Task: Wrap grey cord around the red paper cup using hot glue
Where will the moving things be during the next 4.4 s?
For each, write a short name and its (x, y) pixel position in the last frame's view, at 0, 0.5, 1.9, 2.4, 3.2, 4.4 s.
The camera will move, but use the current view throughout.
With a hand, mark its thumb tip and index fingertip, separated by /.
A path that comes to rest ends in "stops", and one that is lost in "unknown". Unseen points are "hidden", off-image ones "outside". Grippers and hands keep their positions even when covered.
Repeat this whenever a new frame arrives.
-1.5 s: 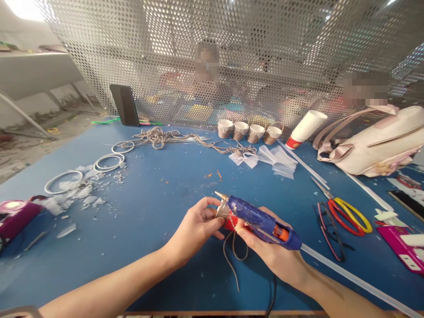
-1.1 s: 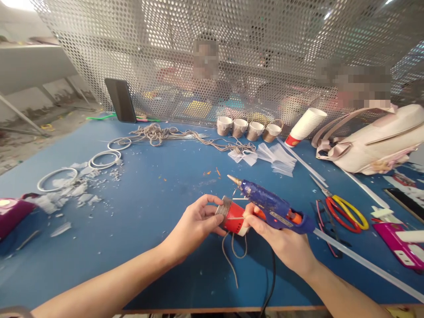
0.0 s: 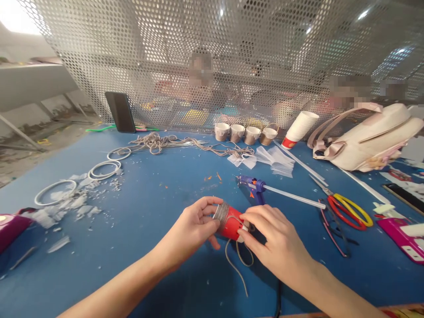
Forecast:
red paper cup: (230, 223) (225, 218) stops
left hand: (222, 222)/(224, 205) (222, 216)/(221, 203) (219, 221)/(221, 207) (220, 219)/(225, 213) (222, 221)/(228, 220) (225, 221)/(219, 231)
right hand: (248, 225)/(244, 225) (238, 218)/(236, 222) (232, 211)/(231, 219) (233, 209)/(233, 214) (233, 210)/(232, 216) (234, 211)/(233, 218)

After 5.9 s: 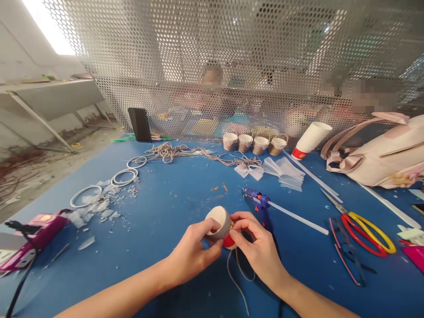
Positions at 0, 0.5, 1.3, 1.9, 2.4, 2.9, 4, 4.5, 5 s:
red paper cup: (221, 226) (219, 210) stops
blue hot glue gun: (259, 200) (259, 200) (258, 200) (250, 236) (249, 239) (246, 244) (246, 254) (245, 257) (247, 252)
grey cord: (239, 269) (227, 243) (218, 276) (217, 270) stops
left hand: (220, 244)/(223, 246) (214, 219)/(212, 218) (216, 215)/(214, 212) (219, 220)/(216, 217) (218, 224)/(218, 219) (218, 224)/(219, 219) (216, 225)/(220, 221) stops
right hand: (232, 230)/(233, 239) (209, 291)/(214, 289) (251, 203)/(251, 204) (242, 240)/(249, 247) (244, 245)/(249, 245) (244, 248)/(248, 250) (252, 254)/(250, 259) (250, 257)/(250, 262) (248, 255)/(247, 255)

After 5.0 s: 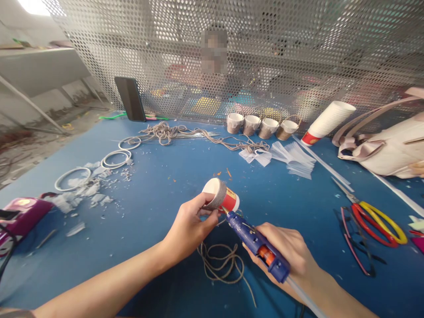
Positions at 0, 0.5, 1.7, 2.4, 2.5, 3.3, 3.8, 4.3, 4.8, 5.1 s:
red paper cup: (222, 196) (222, 197) (225, 205) (225, 208) (225, 208) (227, 202) (226, 206) (226, 213) stops
blue hot glue gun: (256, 244) (257, 246) (273, 227) (275, 228) (272, 231) (255, 248) (282, 188) (270, 191) stops
left hand: (217, 213)/(222, 207) (217, 214)/(223, 208) (217, 216)/(222, 214) (219, 217)/(220, 215) (220, 218)/(221, 214) (221, 217)/(225, 212) (220, 215)/(222, 209) (221, 219)/(225, 213) (226, 225)/(233, 219) (227, 228)/(234, 224)
right hand: (255, 245)/(255, 245) (255, 245)/(258, 247) (260, 231)/(272, 242) (262, 233)/(274, 244) (260, 235)/(270, 244) (253, 248)/(262, 258) (271, 191)/(267, 199) (276, 213)/(283, 216) (239, 221)/(237, 231) (240, 232)/(242, 230)

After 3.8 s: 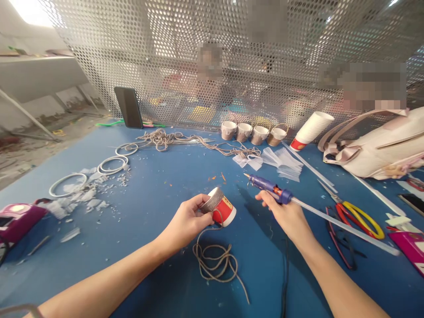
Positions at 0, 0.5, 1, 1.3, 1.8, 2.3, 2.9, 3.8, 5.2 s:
red paper cup: (221, 208) (221, 214) (219, 214) (220, 213) (223, 219) (224, 222) (225, 227) stops
blue hot glue gun: (272, 190) (261, 193) stops
grey cord: (216, 261) (216, 263) (217, 264) (218, 263) (219, 262) (219, 263) (220, 265) (222, 264) (224, 265)
left hand: (215, 216)/(217, 210) (216, 220)/(219, 214) (221, 225)/(227, 219) (222, 228)/(228, 224) (227, 231)/(231, 226) (226, 230)/(225, 228) (223, 230)/(221, 229) (218, 226)/(220, 232) (218, 217)/(219, 232)
right hand: (262, 193)/(259, 201) (267, 214)/(274, 217) (232, 221)/(231, 231) (233, 231)/(235, 229) (235, 223)/(231, 230) (236, 223)/(231, 228) (234, 223)/(233, 231) (237, 220)/(236, 228) (237, 216)/(237, 223)

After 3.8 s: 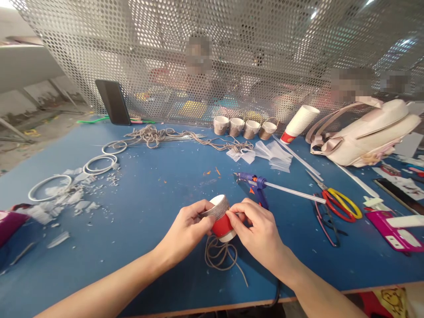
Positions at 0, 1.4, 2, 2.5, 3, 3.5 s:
red paper cup: (221, 219) (221, 218) (224, 218) (223, 217) (219, 201) (216, 195)
left hand: (215, 219)/(217, 224) (214, 209)/(216, 224) (216, 225)/(225, 222) (222, 223)/(218, 225) (214, 210)/(216, 211) (216, 207)/(214, 205)
right hand: (233, 211)/(232, 219) (233, 207)/(233, 214) (231, 211)/(231, 217) (232, 212)/(232, 218) (242, 287)/(232, 269) (256, 215)/(253, 216)

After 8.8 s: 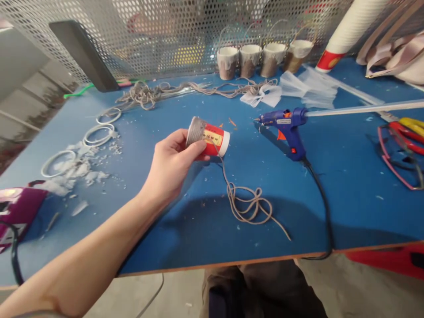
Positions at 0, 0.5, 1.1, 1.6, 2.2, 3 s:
red paper cup: (208, 140) (213, 142) (212, 146) (213, 147) stops
blue hot glue gun: (286, 125) (286, 125) (286, 125) (277, 125) (279, 99) (307, 94)
left hand: (207, 145)/(207, 144) (212, 149)/(211, 146) (213, 152)/(214, 151) (215, 150)/(215, 151) (215, 151)/(215, 152) (216, 155)/(215, 158)

